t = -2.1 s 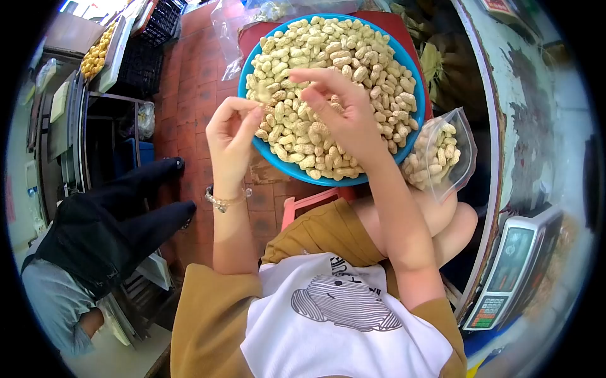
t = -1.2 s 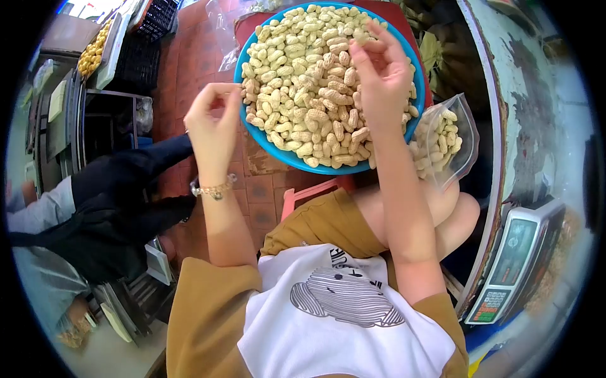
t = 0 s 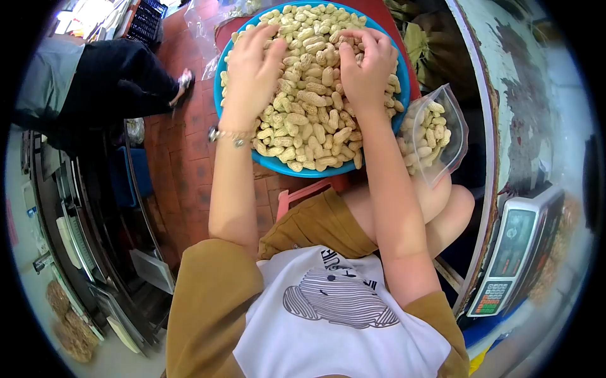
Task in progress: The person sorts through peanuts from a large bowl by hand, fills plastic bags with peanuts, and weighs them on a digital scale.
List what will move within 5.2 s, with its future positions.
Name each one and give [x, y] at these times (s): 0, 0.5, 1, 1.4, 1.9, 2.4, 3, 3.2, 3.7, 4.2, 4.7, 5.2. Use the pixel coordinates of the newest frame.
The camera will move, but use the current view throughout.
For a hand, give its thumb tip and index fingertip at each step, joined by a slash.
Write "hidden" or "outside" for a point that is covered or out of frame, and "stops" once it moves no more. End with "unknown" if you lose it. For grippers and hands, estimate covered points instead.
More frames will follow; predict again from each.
double handful of peanuts: hidden [318, 61] [313, 60] [313, 43] [306, 59] [307, 59] [317, 59] [321, 64] [324, 63] [319, 74] [313, 73] [321, 75]
left hand: [281, 41]/[274, 30] [318, 59]/[314, 44] [315, 55]/[314, 44] [311, 38]/[310, 28] [286, 35]/[296, 24] [292, 33]/[301, 25] [278, 43]/[292, 17] [287, 48]/[305, 18] [286, 42]/[299, 16] [278, 54]/[290, 27] [271, 54]/[286, 27] [281, 52]/[289, 26]
right hand: [342, 47]/[343, 36] [328, 47]/[330, 43] [318, 53]/[318, 49] [323, 35]/[320, 28] [330, 31]/[315, 26] [330, 35]/[318, 30] [357, 38]/[334, 22] [365, 39]/[340, 22] [363, 41]/[339, 20] [353, 46]/[331, 30] [345, 48]/[326, 33] [361, 48]/[333, 28]

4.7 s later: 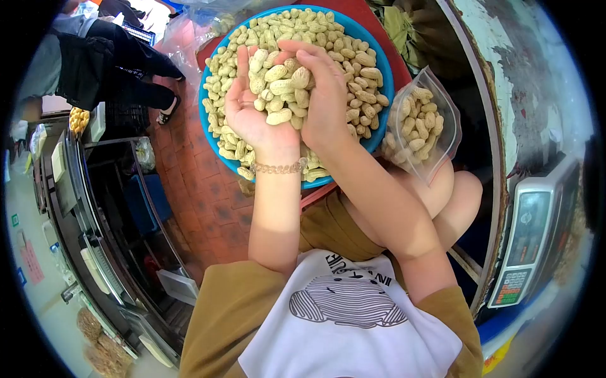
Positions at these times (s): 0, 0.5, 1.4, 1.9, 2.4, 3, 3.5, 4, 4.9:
clear zip bag of peanuts: [419, 126] [419, 126] [419, 126] [419, 126] [419, 126] [417, 128] [434, 132] [422, 135] [511, 189]
double handful of peanuts: [279, 88] [287, 89] [397, 125] [431, 143] [436, 139] hidden hidden hidden hidden
left hand: [234, 80]/[244, 48] [240, 76]/[245, 47] [360, 97]/[382, 53] [416, 113]/[427, 84] [416, 104]/[424, 66] [420, 83]/[415, 65] [441, 63]/[443, 56] [432, 69]/[430, 63] [547, 123]/[543, 113]
right hand: [301, 56]/[280, 45] [320, 51]/[287, 38] [449, 97]/[426, 57] [470, 131]/[460, 97] [480, 128]/[475, 100] [421, 188]/[443, 175] [436, 177]/[443, 183] [419, 191]/[427, 191] [536, 262]/[538, 266]

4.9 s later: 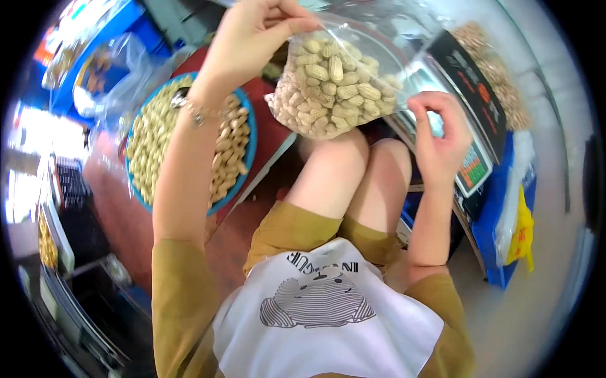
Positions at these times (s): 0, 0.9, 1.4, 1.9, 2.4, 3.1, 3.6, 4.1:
clear zip bag of peanuts: [335, 83] [510, 80] [515, 86] [515, 86] [510, 79] [508, 78] [501, 75] [494, 72]
left hand: [300, 24]/[298, 22] [514, 29]/[508, 24] [509, 52]/outside [514, 61]/outside [523, 91]/[492, 31] [511, 86]/[498, 40] unknown
right hand: [413, 101]/[418, 102] [550, 97]/[557, 94] [549, 122]/[565, 121] [551, 117]/[563, 118] [537, 45]/[537, 45] [528, 61]/[522, 59] unknown

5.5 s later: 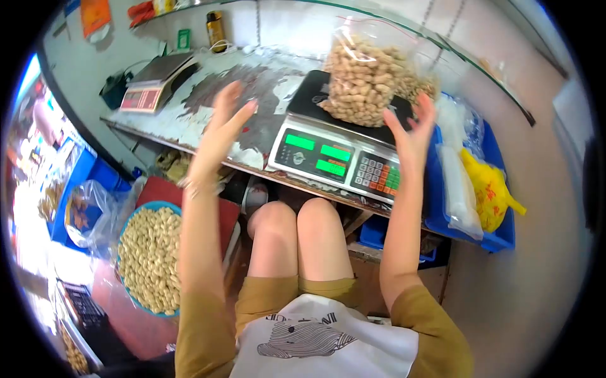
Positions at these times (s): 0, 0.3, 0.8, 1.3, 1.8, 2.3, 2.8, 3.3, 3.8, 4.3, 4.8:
clear zip bag of peanuts: [362, 76] [364, 75] [297, 163] [274, 234] [256, 212] [268, 213] [261, 216] [255, 223] [255, 228] [260, 227] [260, 229]
left hand: [247, 105]/[235, 86] [334, 60]/[339, 65] [250, 200]/[235, 161] [239, 255]/[222, 227] [223, 230]/[206, 209] [213, 212]/[209, 213] [217, 210]/[211, 204] [207, 221]/[205, 212] [213, 222]/[212, 215] [228, 215]/[227, 204] [232, 210]/[229, 204]
right hand: [379, 110]/[416, 94] [352, 102]/[388, 77] [291, 215]/[325, 157] [277, 252]/[285, 200] [289, 193]/[289, 187] [303, 190]/[310, 189] [291, 194]/[294, 183] [283, 198]/[289, 191] [276, 211]/[278, 206] [272, 204]/[272, 199] [261, 207]/[261, 200]

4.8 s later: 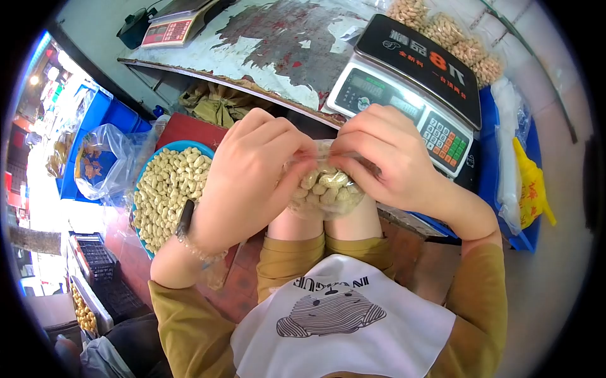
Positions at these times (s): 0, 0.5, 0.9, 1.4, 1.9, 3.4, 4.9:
clear zip bag of peanuts: [326, 184] [320, 179] [315, 181] [321, 187] [320, 174] [331, 195] outside
left hand: [304, 161]/[303, 151] [285, 161]/[284, 151] [286, 160]/[282, 151] [304, 155]/[300, 143] [292, 147]/[292, 137] [293, 169]/[296, 161] [353, 41]/[323, 11]
right hand: [344, 159]/[348, 151] [348, 156]/[353, 148] [341, 155]/[343, 147] [332, 152]/[334, 142] [351, 147]/[349, 134] [330, 161]/[333, 150] outside

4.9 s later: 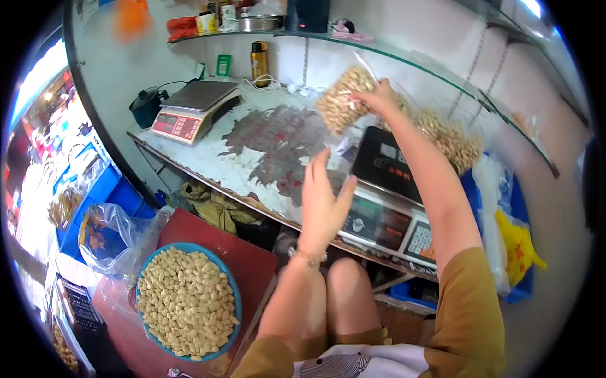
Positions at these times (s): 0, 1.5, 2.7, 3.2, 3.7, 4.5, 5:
small bunch of peanuts: hidden hidden [173, 332] [191, 348] [182, 351] [186, 331] hidden
left hand: [350, 179]/[325, 150] outside [180, 332]/[169, 326] [186, 338]/[181, 337] [178, 339]/[174, 339] [191, 316]/[181, 313] [151, 353]/[151, 354]
right hand: [350, 96]/[375, 86] [263, 365]/[252, 376] [198, 322]/[196, 319] [188, 304]/[187, 303] [190, 298]/[189, 295] [187, 302]/[183, 303] [203, 270]/[193, 276]

